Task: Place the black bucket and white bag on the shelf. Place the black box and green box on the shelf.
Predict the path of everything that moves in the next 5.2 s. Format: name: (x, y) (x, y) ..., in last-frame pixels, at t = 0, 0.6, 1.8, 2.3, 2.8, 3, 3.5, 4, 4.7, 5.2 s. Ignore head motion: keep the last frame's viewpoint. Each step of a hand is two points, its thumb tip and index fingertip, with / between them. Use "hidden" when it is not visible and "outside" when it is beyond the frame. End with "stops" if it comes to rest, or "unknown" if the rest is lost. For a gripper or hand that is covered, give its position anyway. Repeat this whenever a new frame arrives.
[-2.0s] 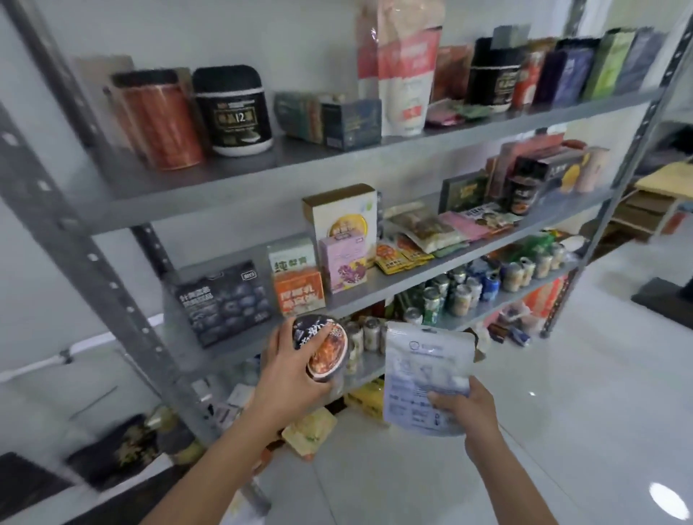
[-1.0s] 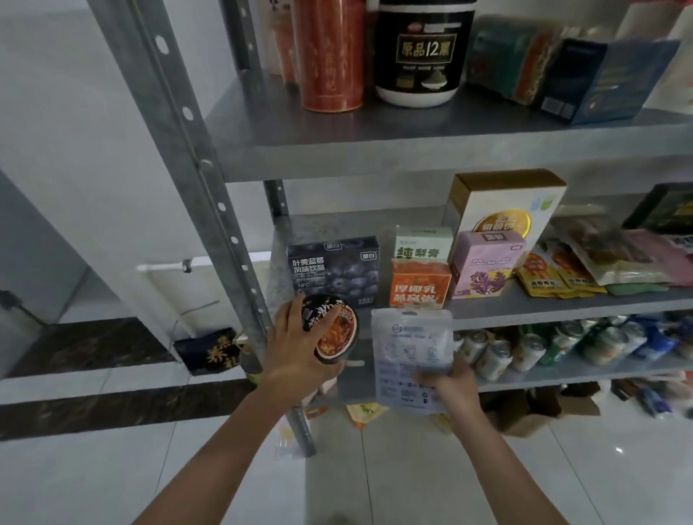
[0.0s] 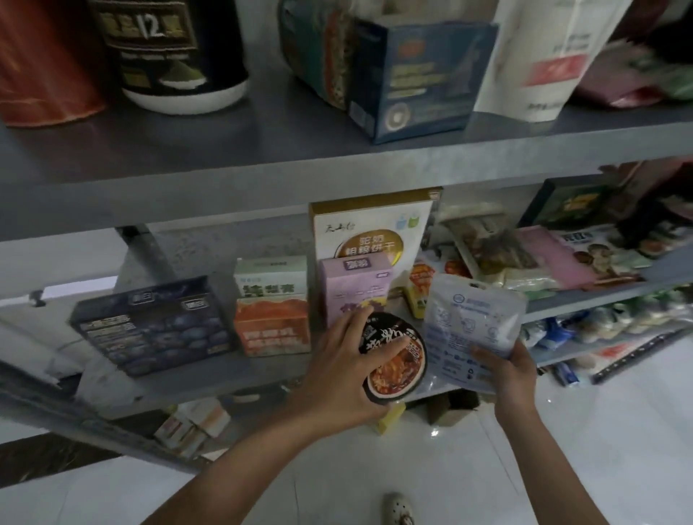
black instant noodle cup: (391, 358) (462, 302) (251, 398) (134, 375) (147, 326) (147, 318) (150, 318) (132, 317) hidden hidden
white pouch bag: (471, 330) (491, 261) stops
dark blueberry drink box: (155, 327) (155, 327) (155, 327) (151, 316) (170, 282) (170, 276) (165, 277) (156, 284) hidden hidden
left hand: (397, 400)/(406, 334) (471, 338)/(472, 283) (267, 444)/(260, 371) (150, 419)/(141, 351) (159, 356)/(148, 302) (159, 346)/(150, 294) (160, 349)/(148, 299) (165, 328)/(149, 287) outside outside
right hand: (470, 351)/(484, 332) (510, 256)/(525, 228) (325, 329)/(325, 299) (185, 318)/(169, 272) (202, 269)/(195, 243) (203, 268)/(195, 236) (203, 277)/(195, 235) (226, 287)/(226, 243) outside outside

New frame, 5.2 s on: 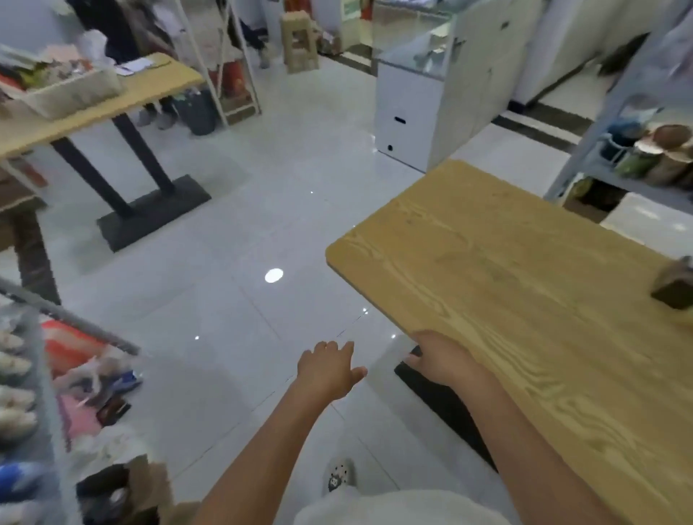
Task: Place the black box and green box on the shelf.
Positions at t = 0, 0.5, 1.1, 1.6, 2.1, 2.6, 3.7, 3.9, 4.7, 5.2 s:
small black box: (675, 284) (675, 284) (675, 284) (675, 284) (686, 282) (649, 353) outside outside outside outside
left hand: (367, 365)/(350, 338) (498, 396)/(493, 365) (684, 435)/(671, 392) outside outside (680, 381)/(659, 349) outside outside outside outside
right hand: (401, 353)/(407, 333) (560, 432)/(569, 419) outside outside outside outside outside outside outside outside

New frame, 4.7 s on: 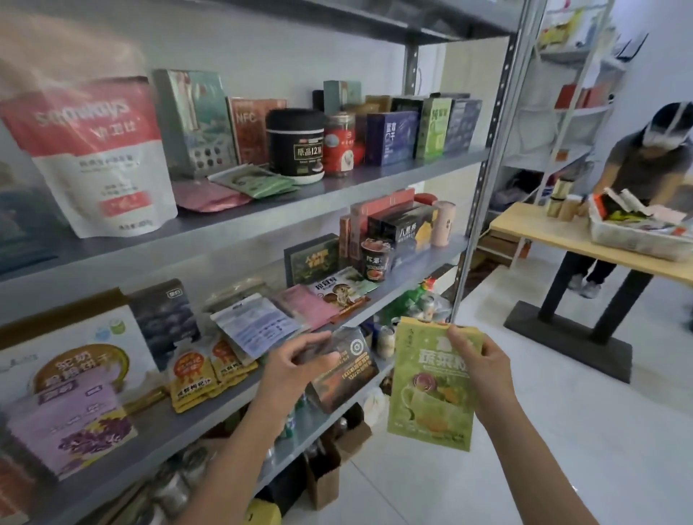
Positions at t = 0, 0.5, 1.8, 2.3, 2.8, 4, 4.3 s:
small black box: (339, 368) (382, 245) (360, 166) (357, 166) (355, 165) (345, 161) hidden
green vegetable powder box: (435, 383) (475, 246) (403, 132) (390, 133) (386, 133) (385, 139) (385, 139)
left hand: (340, 359)/(336, 335) (395, 234)/(395, 213) (387, 164)/(383, 132) (387, 164)/(380, 131) (386, 164)/(378, 133) (443, 290)/(435, 286) (488, 327)/(477, 322)
right hand: (447, 327)/(448, 332) (488, 202)/(489, 207) (417, 132)/(423, 90) (409, 141)/(413, 92) (406, 141)/(412, 90) (469, 289)/(472, 294) (512, 324)/(516, 330)

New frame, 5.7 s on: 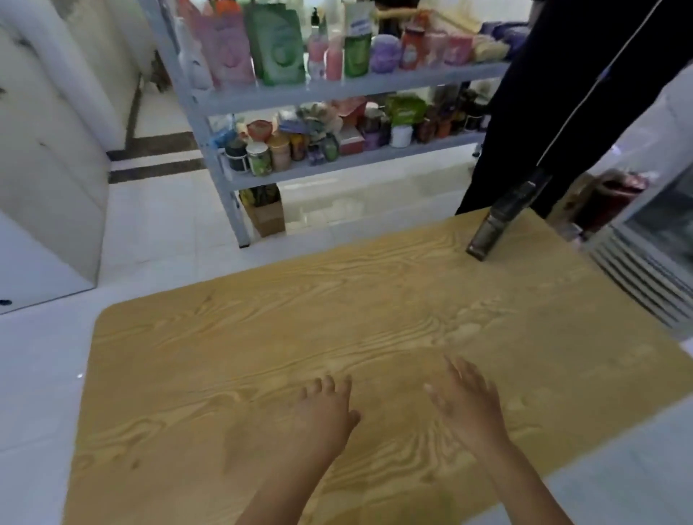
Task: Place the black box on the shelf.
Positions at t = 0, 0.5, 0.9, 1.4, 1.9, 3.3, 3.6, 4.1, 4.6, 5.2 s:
large black box with walnut picture: (507, 214) (507, 214) (513, 207) (505, 269) (461, 373) hidden hidden hidden hidden hidden
left hand: (361, 404)/(348, 366) (490, 297)/(471, 262) (520, 224)/(506, 196) (502, 300)/(502, 258) (481, 411)/(453, 357) unknown
right hand: (424, 379)/(442, 353) (543, 306)/(553, 292) (577, 292)/(587, 278) (549, 289)/(560, 261) (497, 324)/(486, 320) unknown

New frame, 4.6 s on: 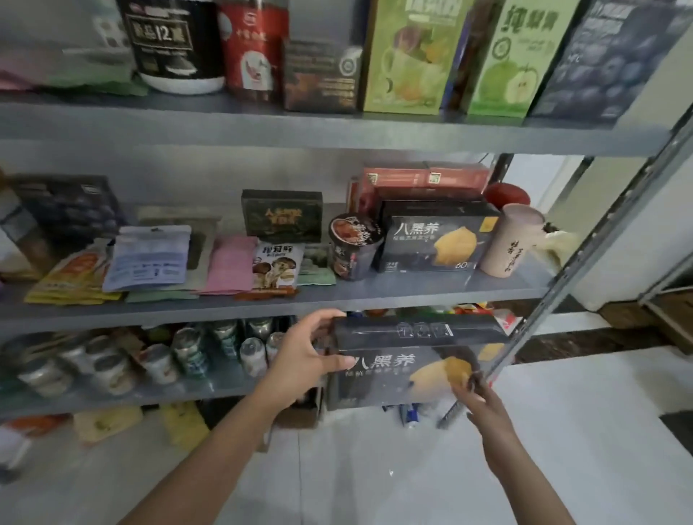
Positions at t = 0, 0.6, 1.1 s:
large black box with walnut picture: (417, 360) (459, 270) (444, 254)
left hand: (354, 362)/(347, 316) (417, 271)/(411, 234) (409, 254)/(402, 223)
right hand: (454, 382)/(464, 363) (483, 295)/(489, 285) (471, 278)/(475, 267)

